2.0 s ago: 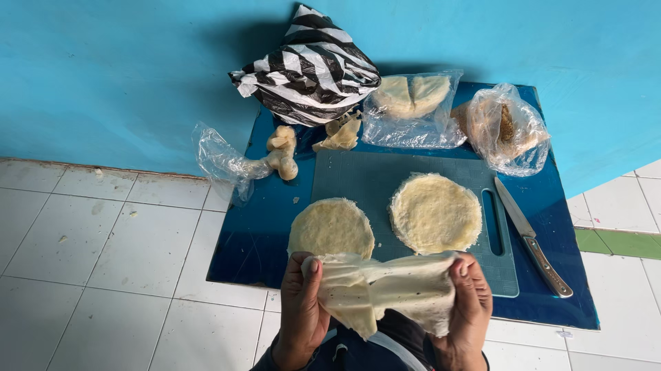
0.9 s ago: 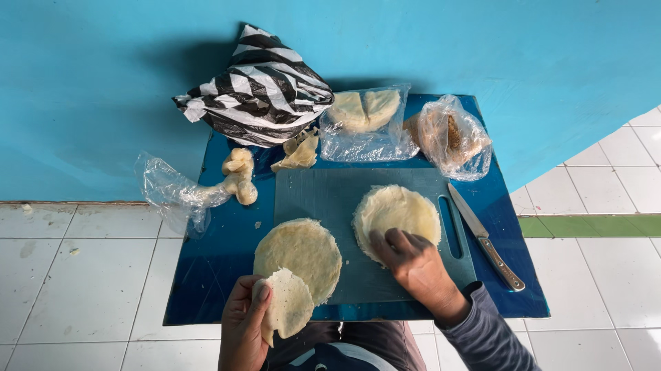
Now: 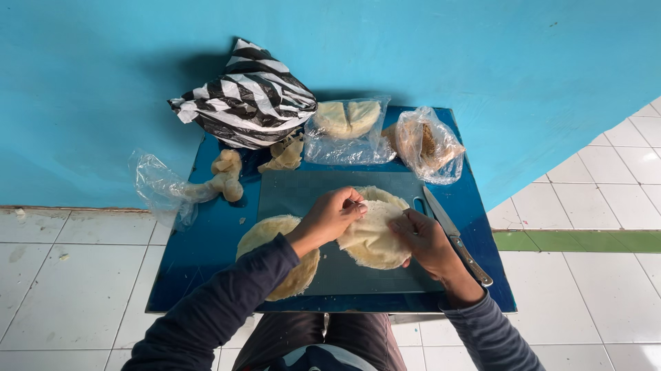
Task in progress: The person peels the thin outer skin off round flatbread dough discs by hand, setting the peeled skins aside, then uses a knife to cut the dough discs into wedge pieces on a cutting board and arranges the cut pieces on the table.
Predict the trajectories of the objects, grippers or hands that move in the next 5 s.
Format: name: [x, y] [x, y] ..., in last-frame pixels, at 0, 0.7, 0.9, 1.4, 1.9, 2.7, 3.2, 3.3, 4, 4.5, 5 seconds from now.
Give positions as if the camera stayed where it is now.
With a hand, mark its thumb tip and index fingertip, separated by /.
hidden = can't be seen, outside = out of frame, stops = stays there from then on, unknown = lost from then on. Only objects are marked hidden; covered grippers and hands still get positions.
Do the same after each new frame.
layered round dough disc: [277, 256] [277, 256] [277, 256] [273, 248] [281, 251] [284, 250] [287, 250] [288, 250] [291, 248] [295, 247] [297, 249]
left hand: [367, 207]/[363, 205] [326, 188]/[324, 179] [236, 224]/[226, 215] [222, 276]/[228, 264] [255, 271]/[261, 256] [266, 277]/[269, 276] [260, 276]/[269, 282] [262, 278]/[270, 280] [286, 291]/[278, 275] [287, 293]/[286, 284] [293, 298]/[285, 289]
right hand: [392, 226]/[389, 229] [405, 224]/[417, 205] [364, 264]/[365, 245] [272, 291]/[268, 276] [285, 286]/[285, 279] [283, 298]/[282, 287] [282, 294]/[281, 291] [286, 292]/[285, 292] [298, 291]/[293, 290] [296, 296]/[296, 296] [299, 299]/[301, 292]

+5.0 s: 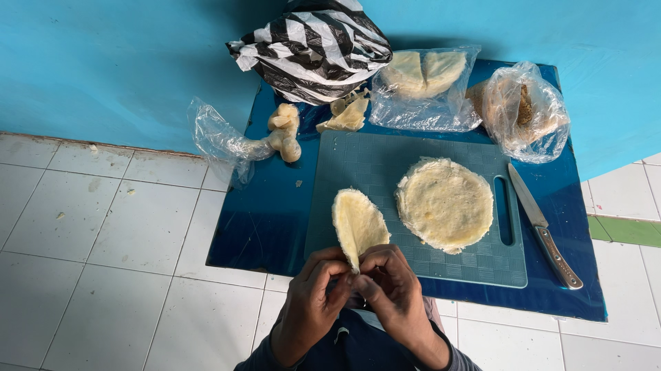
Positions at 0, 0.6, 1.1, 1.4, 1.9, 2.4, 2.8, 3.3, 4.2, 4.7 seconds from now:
layered round dough disc: [360, 226] [354, 231] [359, 234] [358, 247] [357, 254] [355, 274] [340, 275] [325, 298] [322, 272] [355, 255]
thin round dough skin: hidden hidden hidden hidden hidden hidden [384, 271] [364, 295] [393, 286] [390, 279]
left hand: [354, 278]/[347, 268] [350, 279]/[331, 250] [344, 260]/[331, 260] [339, 266]/[320, 257] [348, 263]/[333, 233] [345, 264]/[336, 264] [298, 250]/[309, 248] [312, 274]/[319, 276] [285, 242]/[298, 237] [373, 255]/[356, 225]
right hand: [360, 279]/[363, 273] [361, 273]/[362, 269] [371, 264]/[373, 250] [367, 251]/[370, 243] [368, 268]/[365, 267] [368, 272]/[364, 269] [414, 249]/[402, 259] [391, 279]/[379, 276] [432, 252]/[422, 259] [383, 257]/[382, 254]

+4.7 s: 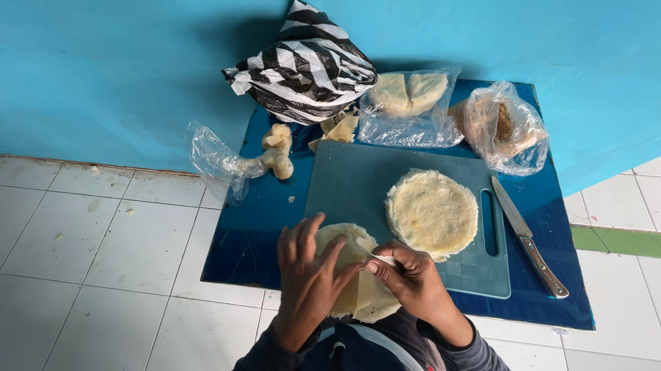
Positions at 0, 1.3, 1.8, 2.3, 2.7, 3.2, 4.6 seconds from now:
layered round dough disc: [342, 266] [351, 262] [350, 261] [348, 259] [347, 259] [341, 264] [355, 273]
thin round dough skin: [376, 289] [436, 284] [567, 199] [431, 207] [432, 214] stops
left hand: [360, 266]/[342, 237] [355, 237]/[343, 237] [350, 245]/[336, 223] [340, 241]/[333, 234] [333, 253]/[322, 240] [331, 265]/[327, 251] [362, 308]/[352, 298]
right hand: [371, 268]/[370, 265] [486, 275]/[477, 283] [530, 200]/[528, 195] [418, 245]/[412, 222] [390, 255]/[397, 229] [339, 260]/[334, 245] [373, 301]/[383, 265]

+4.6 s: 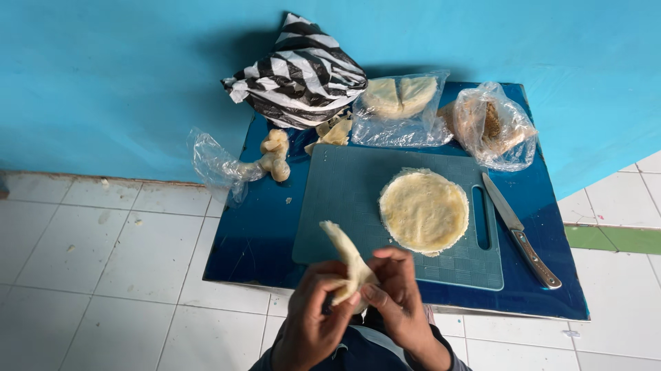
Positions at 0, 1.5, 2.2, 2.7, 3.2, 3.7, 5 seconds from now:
layered round dough disc: [347, 265] [299, 263] [313, 265] [336, 246] [338, 254] [339, 264] [335, 273]
thin round dough skin: hidden [546, 241] [416, 203] [419, 208] stops
left hand: [352, 296]/[343, 287] [273, 252]/[281, 240] [300, 255]/[310, 246] [335, 265]/[343, 252] [356, 289]/[349, 275] [349, 289]/[346, 282] [346, 307]/[346, 299]
right hand: [365, 292]/[375, 258] [569, 225]/[558, 221] [374, 250]/[386, 216] [346, 286]/[354, 259] [363, 290]/[360, 276] [353, 303]/[356, 286] [355, 307]/[347, 296]

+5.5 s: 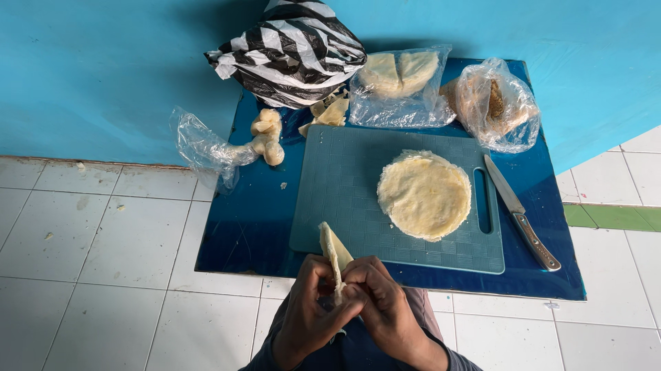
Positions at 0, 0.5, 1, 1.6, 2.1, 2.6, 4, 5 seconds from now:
layered round dough disc: [335, 259] [339, 261] [334, 273] [310, 264] [314, 257] [322, 258] [351, 246] [343, 247]
thin round dough skin: hidden hidden [367, 259] [387, 269] [542, 203] [423, 184] stops
left hand: [354, 299]/[336, 279] [347, 282]/[333, 278] [321, 274]/[315, 262] [269, 244]/[280, 242] [277, 234]/[288, 234] [288, 236]/[298, 236] [355, 273]/[350, 256] [343, 266]/[338, 253]
right hand: [351, 287]/[347, 285] [360, 281]/[357, 272] [377, 258]/[380, 248] [420, 247]/[417, 253] [565, 188]/[548, 197] [412, 217]/[402, 194] [369, 279]/[364, 273] [359, 289]/[362, 266]

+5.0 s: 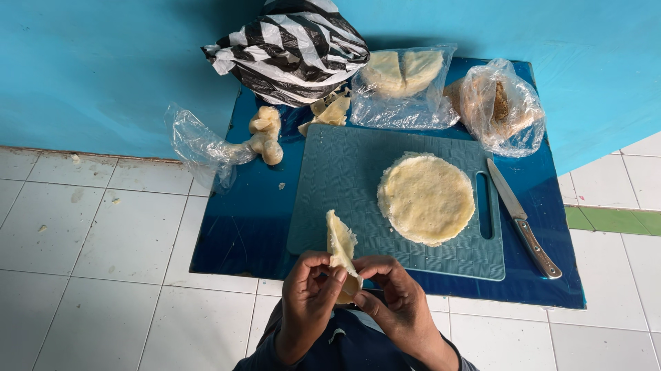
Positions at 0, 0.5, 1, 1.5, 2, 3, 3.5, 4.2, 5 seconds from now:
layered round dough disc: [342, 253] [348, 264] [339, 259] [318, 249] [344, 219] [332, 205] stops
thin round dough skin: hidden hidden [370, 267] [410, 248] [474, 237] [358, 251] [356, 267] stops
left hand: [341, 272]/[336, 258] [335, 272]/[332, 263] [333, 267]/[329, 263] [274, 243]/[279, 234] [309, 209]/[314, 193] [319, 263]/[327, 259] [339, 273]/[340, 263] [328, 265]/[317, 265] [316, 249]/[325, 235]
right hand: [358, 298]/[361, 273] [383, 260]/[382, 252] [389, 260]/[382, 252] [463, 247]/[455, 235] [518, 253]/[512, 244] [384, 222]/[386, 206] [378, 252]/[375, 251] [389, 252]/[386, 250] [400, 248]/[390, 248]

